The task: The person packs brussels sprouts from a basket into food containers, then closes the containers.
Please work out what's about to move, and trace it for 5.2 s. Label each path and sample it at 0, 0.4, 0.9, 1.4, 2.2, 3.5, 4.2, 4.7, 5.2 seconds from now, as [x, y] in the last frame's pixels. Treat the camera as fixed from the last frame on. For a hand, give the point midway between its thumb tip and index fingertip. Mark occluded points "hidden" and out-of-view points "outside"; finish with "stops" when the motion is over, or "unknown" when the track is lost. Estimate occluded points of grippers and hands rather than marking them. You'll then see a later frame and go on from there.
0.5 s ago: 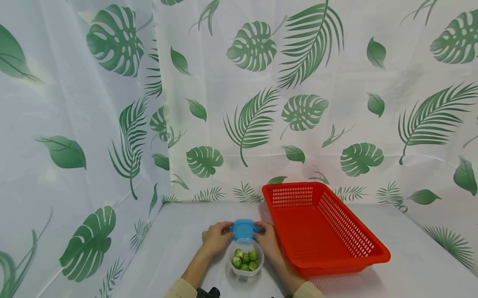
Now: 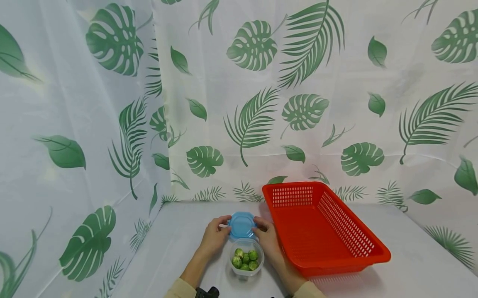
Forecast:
translucent blue container lid: [242, 225] [242, 221] [240, 220] [240, 223] [243, 233] [243, 246] [244, 252] [245, 256] [245, 257]
left hand: [239, 221] [238, 217] [236, 216] [236, 219] [240, 227] [241, 238] [243, 243] stops
right hand: [261, 222] [261, 219] [257, 216] [257, 215] [255, 221] [254, 229] [254, 232] [254, 234] [253, 237]

